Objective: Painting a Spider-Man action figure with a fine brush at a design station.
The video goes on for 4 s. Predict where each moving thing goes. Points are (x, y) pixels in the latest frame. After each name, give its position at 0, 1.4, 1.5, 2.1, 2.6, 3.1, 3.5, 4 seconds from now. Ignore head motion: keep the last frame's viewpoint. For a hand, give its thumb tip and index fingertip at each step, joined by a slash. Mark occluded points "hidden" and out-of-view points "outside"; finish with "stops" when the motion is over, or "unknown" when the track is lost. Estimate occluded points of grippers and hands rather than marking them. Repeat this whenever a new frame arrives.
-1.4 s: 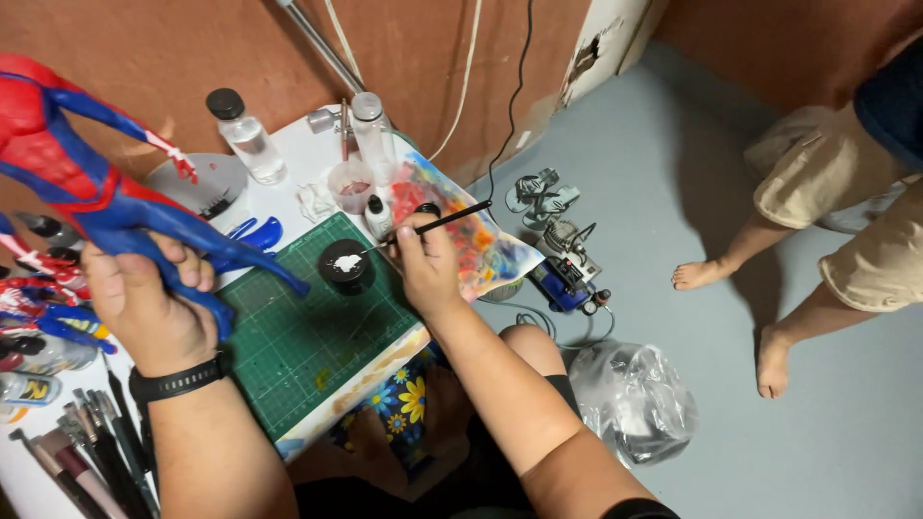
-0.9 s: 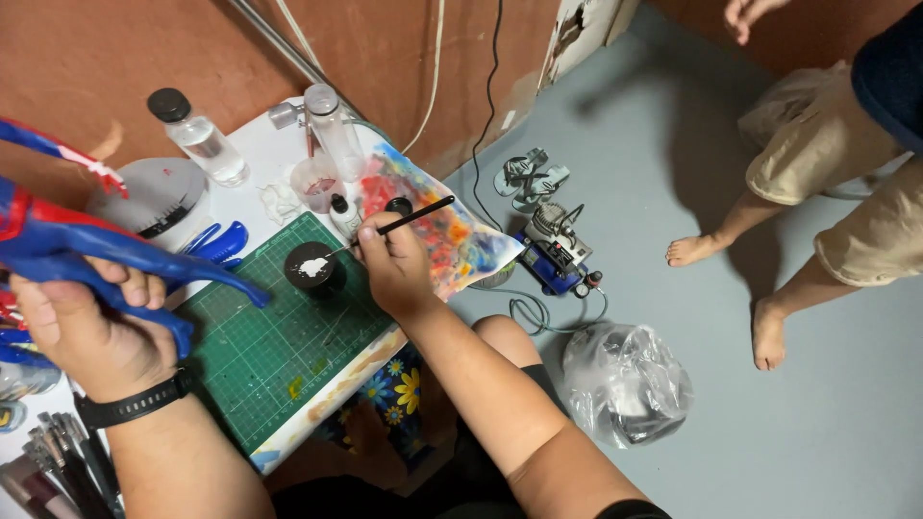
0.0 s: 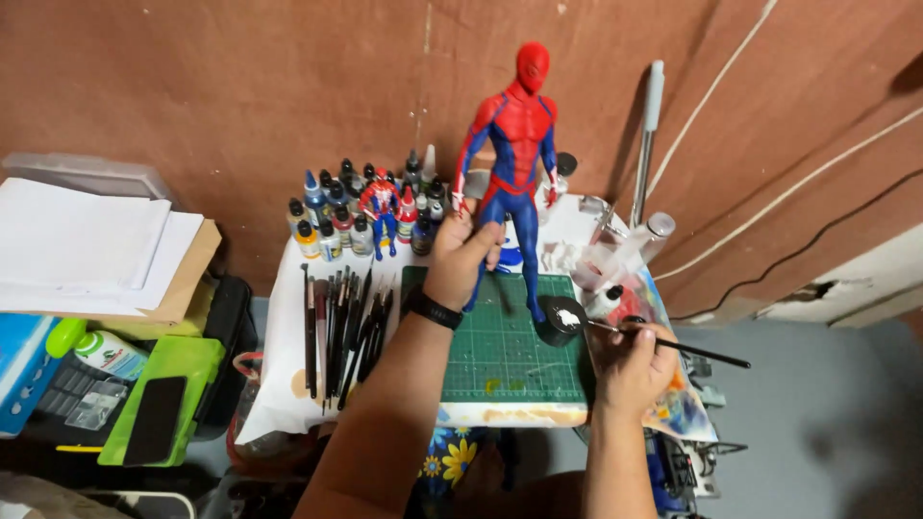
large Spider-Man action figure: (512, 185) (512, 195) (512, 194) (514, 194) (518, 198) (517, 198) (515, 195) (504, 201)
left hand: (495, 222)/(494, 209) (493, 229)/(495, 219) (493, 229)/(494, 220) (492, 228)/(498, 218) (496, 233)/(501, 218) (498, 232)/(501, 223) (494, 232)/(497, 224) (490, 239)/(491, 228)

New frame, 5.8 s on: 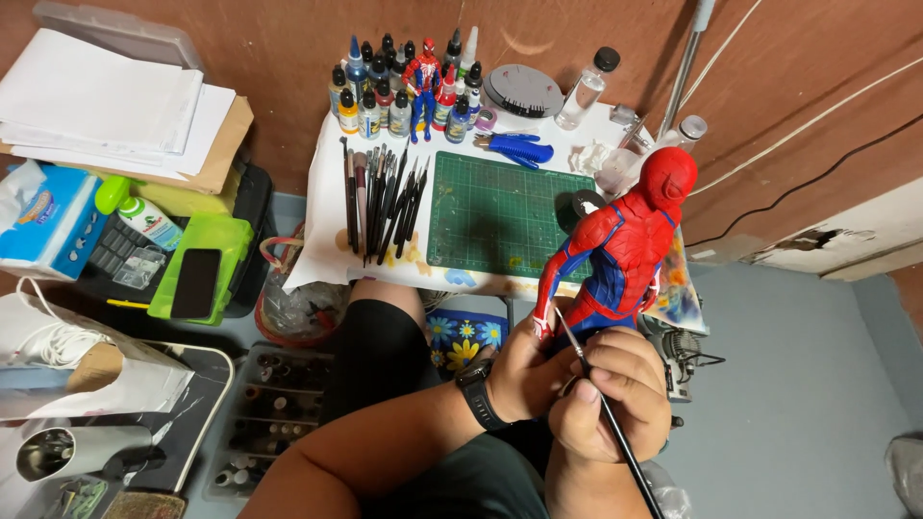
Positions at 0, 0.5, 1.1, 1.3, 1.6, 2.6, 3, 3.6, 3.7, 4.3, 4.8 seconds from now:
right hand: (589, 383)/(602, 382) (580, 381)/(593, 379) (574, 375)/(585, 374) (574, 374)/(584, 373) (572, 375)/(582, 372) (573, 376)/(584, 373) (576, 374)/(586, 373) (576, 373)/(586, 370) (576, 373)/(586, 370) (576, 375)/(584, 375) (576, 377)/(583, 378)

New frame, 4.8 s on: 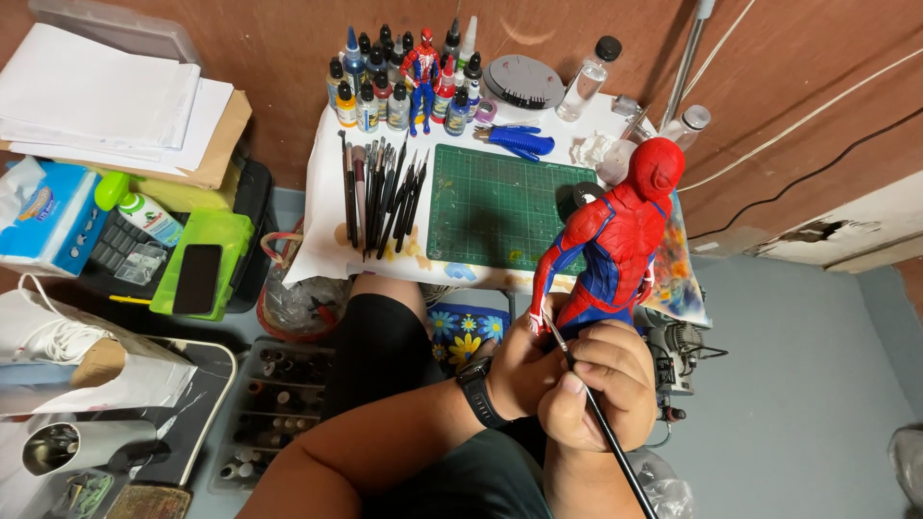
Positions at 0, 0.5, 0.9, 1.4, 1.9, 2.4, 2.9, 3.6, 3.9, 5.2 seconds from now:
large Spider-Man action figure: (606, 291) (605, 292) (604, 293) (605, 292) (605, 291) (607, 293) (543, 256) (494, 253) (495, 260) (591, 286)
fine black paintbrush: (598, 415) (599, 418) (598, 418) (600, 418) (603, 419) (603, 420) (724, 439) (660, 206) (656, 208) (591, 404)
left hand: (584, 343)/(586, 303) (584, 342)/(586, 305) (583, 343)/(586, 318) (587, 341)/(589, 310) (589, 341)/(593, 310) (588, 335)/(590, 316) (540, 289)/(541, 266) (483, 299)/(489, 291) (483, 301)/(489, 292) (566, 338)/(545, 322)
right hand: (577, 372)/(584, 373) (578, 376)/(585, 376) (578, 378)/(583, 378) (579, 378)/(585, 379) (581, 381)/(587, 382) (582, 384)/(587, 383) (716, 400)/(721, 409) (633, 201)/(633, 202) (627, 202)/(626, 204) (567, 379)/(581, 375)

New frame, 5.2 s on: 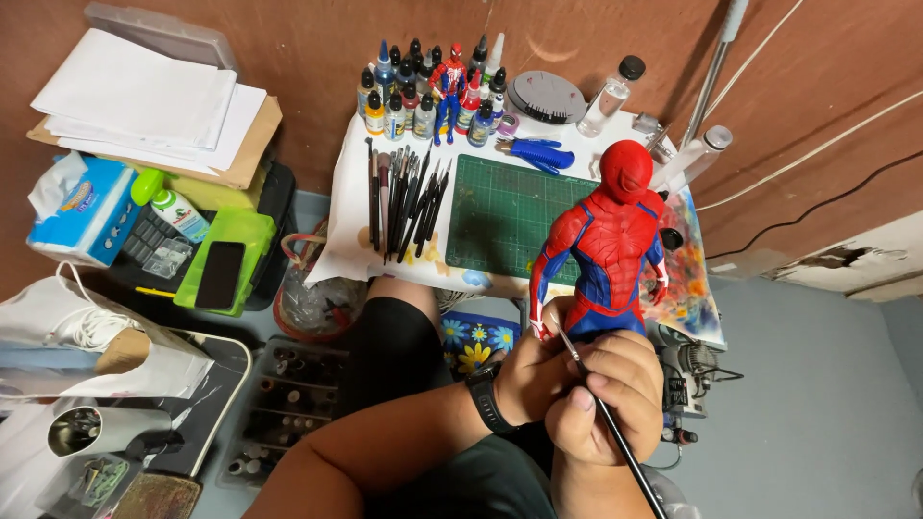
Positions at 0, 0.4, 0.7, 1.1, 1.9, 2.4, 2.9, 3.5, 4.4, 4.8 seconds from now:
left hand: (582, 350)/(562, 334) (582, 352)/(589, 315) (582, 351)/(589, 317) (583, 349)/(592, 318) (583, 351)/(590, 315) (585, 352)/(590, 313) (584, 352)/(592, 315) (580, 350)/(591, 325) (583, 351)/(587, 326) (587, 356)/(592, 316)
right hand: (584, 390)/(598, 387) (578, 382)/(588, 377) stops

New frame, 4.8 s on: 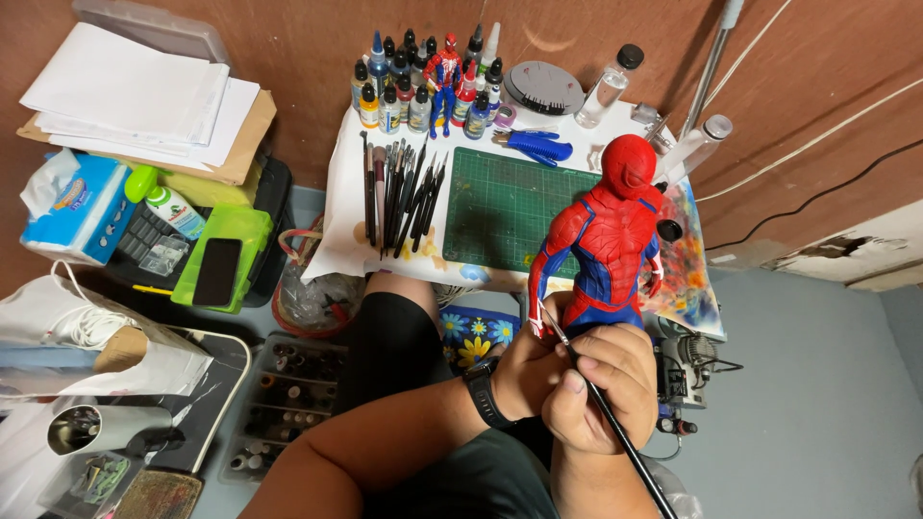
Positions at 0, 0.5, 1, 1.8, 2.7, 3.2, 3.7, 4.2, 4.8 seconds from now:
left hand: (586, 350)/(591, 310) (587, 351)/(592, 320) (586, 346)/(597, 317) (589, 345)/(595, 312) (588, 344)/(591, 305) (571, 308)/(582, 325) (591, 346)/(592, 303) stops

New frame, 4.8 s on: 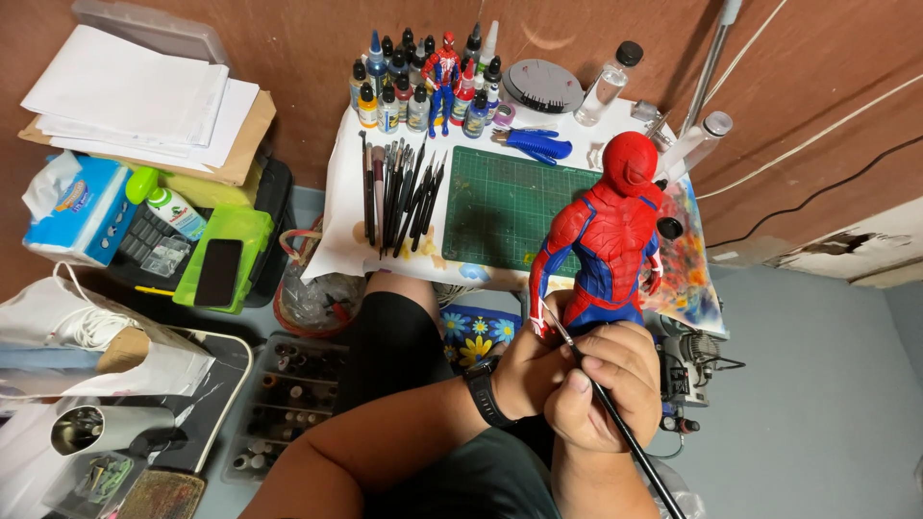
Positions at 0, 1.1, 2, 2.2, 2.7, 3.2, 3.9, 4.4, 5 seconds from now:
left hand: (588, 346)/(591, 295) (588, 346)/(587, 295) (589, 345)/(589, 294) (587, 343)/(587, 296) (587, 347)/(598, 310) (575, 326)/(586, 305) (591, 347)/(585, 290) stops

